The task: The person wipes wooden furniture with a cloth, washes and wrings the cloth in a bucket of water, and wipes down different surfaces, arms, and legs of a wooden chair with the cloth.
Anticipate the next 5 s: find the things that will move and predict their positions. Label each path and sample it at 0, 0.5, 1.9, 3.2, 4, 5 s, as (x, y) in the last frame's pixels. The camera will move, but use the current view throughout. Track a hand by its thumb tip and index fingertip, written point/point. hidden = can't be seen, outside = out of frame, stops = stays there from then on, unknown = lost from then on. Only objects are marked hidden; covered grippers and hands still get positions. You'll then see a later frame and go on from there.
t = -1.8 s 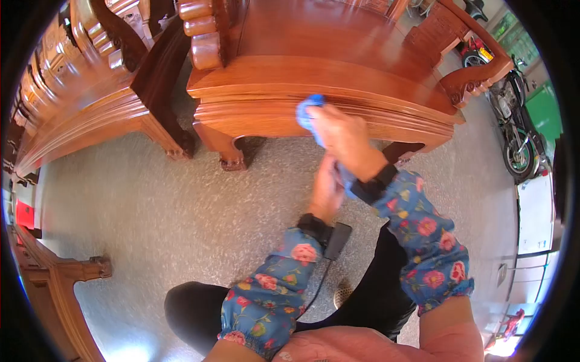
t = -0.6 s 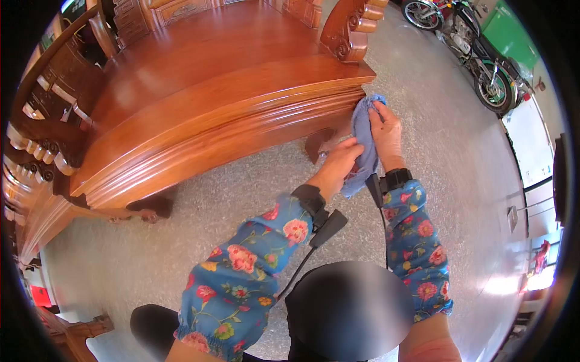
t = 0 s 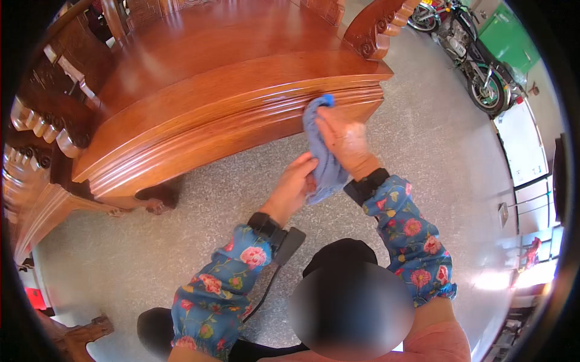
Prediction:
blue cleaning cloth: (322, 149) (362, 138) (176, 174) (105, 199) (141, 220) (249, 136)
left hand: (317, 159)/(324, 153) (357, 142)/(361, 143) (205, 186)/(212, 182) (104, 225)/(107, 207) (125, 213)/(131, 203) (160, 192)/(171, 182)
right hand: (319, 121)/(321, 110) (369, 111)/(367, 102) (169, 183)/(163, 164) (108, 195)/(93, 184) (142, 235)/(124, 218) (264, 133)/(261, 111)

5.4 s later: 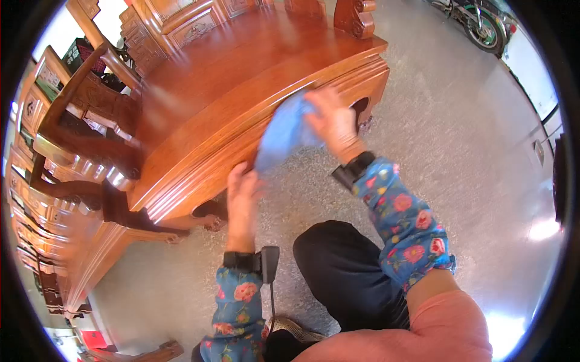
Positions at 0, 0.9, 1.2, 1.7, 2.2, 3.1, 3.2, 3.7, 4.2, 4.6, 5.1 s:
blue cleaning cloth: (285, 129) (305, 118) (358, 75) (355, 72) (382, 83) (361, 121) (358, 122) (360, 122) (343, 129) (335, 114) (343, 116)
left hand: (250, 173)/(247, 164) (328, 139)/(317, 113) (275, 108)/(268, 75) (268, 108)/(272, 75) (270, 107)/(273, 75) (277, 102)/(275, 73) unknown
right hand: (308, 114)/(307, 96) (311, 140)/(313, 109) (360, 84)/(366, 66) (354, 85)/(366, 71) (389, 85)/(394, 81) (359, 123)/(365, 122) (361, 120)/(366, 121) (365, 121)/(365, 124) (347, 120)/(349, 119) (343, 100)/(337, 104) (356, 101)/(346, 102)

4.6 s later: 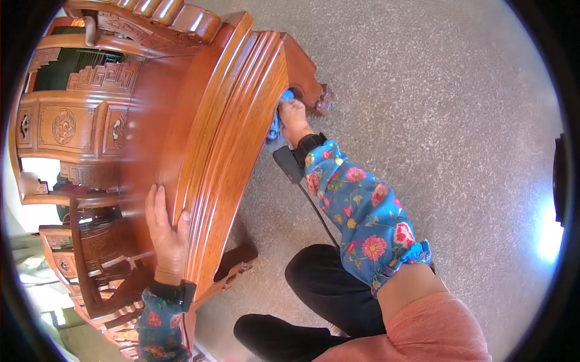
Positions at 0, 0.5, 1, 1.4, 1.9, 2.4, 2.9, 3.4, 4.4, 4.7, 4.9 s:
blue cleaning cloth: (276, 118) (280, 123) (334, 114) (327, 100) (323, 105) (326, 108) (315, 121) (326, 90) (333, 93) (329, 88) (327, 88)
right hand: (275, 97)/(272, 105) (283, 94)/(275, 103) (341, 99)/(339, 97) (324, 91)/(339, 88) (325, 103)/(326, 91) (322, 101)/(325, 94) (314, 112)/(316, 105) (328, 85)/(330, 74) (327, 97)/(337, 87) (327, 93)/(334, 79) (325, 94)/(324, 75)

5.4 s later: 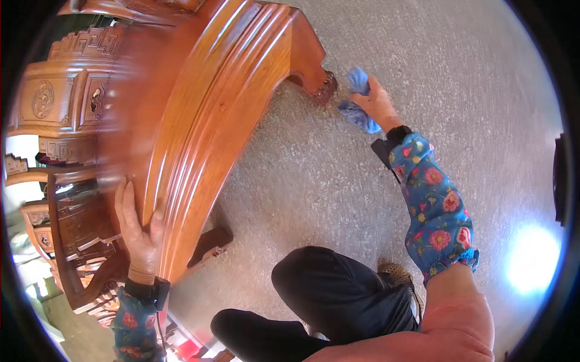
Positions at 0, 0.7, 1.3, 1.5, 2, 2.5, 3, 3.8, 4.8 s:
blue cleaning cloth: (358, 100) (334, 92) (333, 100) (323, 112) (327, 106) (327, 103) (322, 108) (319, 99) (291, 113)
right hand: (351, 99)/(359, 85) (328, 96)/(341, 79) (335, 92)/(342, 87) (331, 98)/(335, 99) (335, 93)/(341, 95) (338, 88)/(342, 91) (332, 95)/(338, 96) (323, 88)/(334, 78) (303, 89)/(303, 80)

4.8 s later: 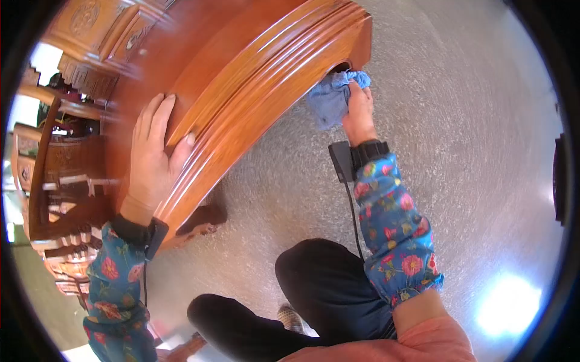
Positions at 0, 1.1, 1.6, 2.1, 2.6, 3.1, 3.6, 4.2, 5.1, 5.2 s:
blue cleaning cloth: (333, 97) (183, 237) (248, 225) (391, 11) (334, 54) (186, 208) outside (86, 357) (86, 346) (86, 344)
left hand: (185, 133)/(170, 96) (138, 231)/(115, 208) (138, 236)/(113, 209) (135, 229)/(114, 210) (130, 231)/(111, 205) (114, 250)/(102, 221) outside (93, 360)/(96, 351) (91, 352)/(91, 347) (91, 350)/(90, 344)
right hand: (350, 78)/(349, 73) (173, 226)/(167, 218) (245, 219)/(251, 214) outside/(366, 0) (325, 31)/(340, 33) (176, 184)/(187, 190) outside unknown

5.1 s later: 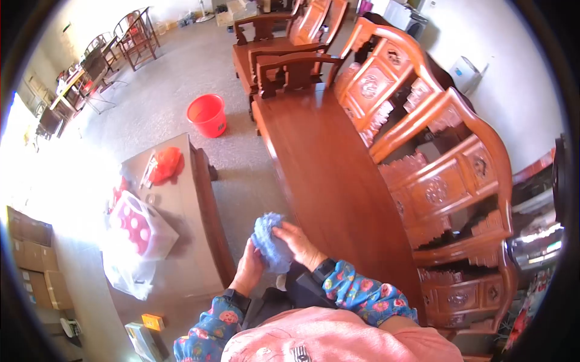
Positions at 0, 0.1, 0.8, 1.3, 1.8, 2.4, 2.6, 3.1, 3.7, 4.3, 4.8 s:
blue cleaning cloth: (272, 242) (266, 210) (210, 116) (196, 110) (208, 125) (194, 115) (194, 115) (207, 133) (190, 108) (203, 128) (190, 113)
left hand: (251, 239)/(266, 236) (247, 207)/(262, 205) (204, 120)/(207, 121) (189, 112)/(187, 117) (202, 125)/(197, 129) (190, 125)/(200, 122) (191, 125)/(199, 124) (184, 124)/(188, 133) (183, 116)/(193, 130) (190, 124)/(194, 136) (187, 122)/(193, 121)
right hand: (274, 229)/(267, 226) (266, 195)/(260, 192) (210, 104)/(207, 110) (201, 105)/(199, 107) (222, 118)/(219, 117) (188, 107)/(191, 111) (185, 108)/(187, 112) (205, 123)/(209, 126) (186, 99)/(184, 104) (202, 120)/(202, 120) (189, 105)/(189, 106)

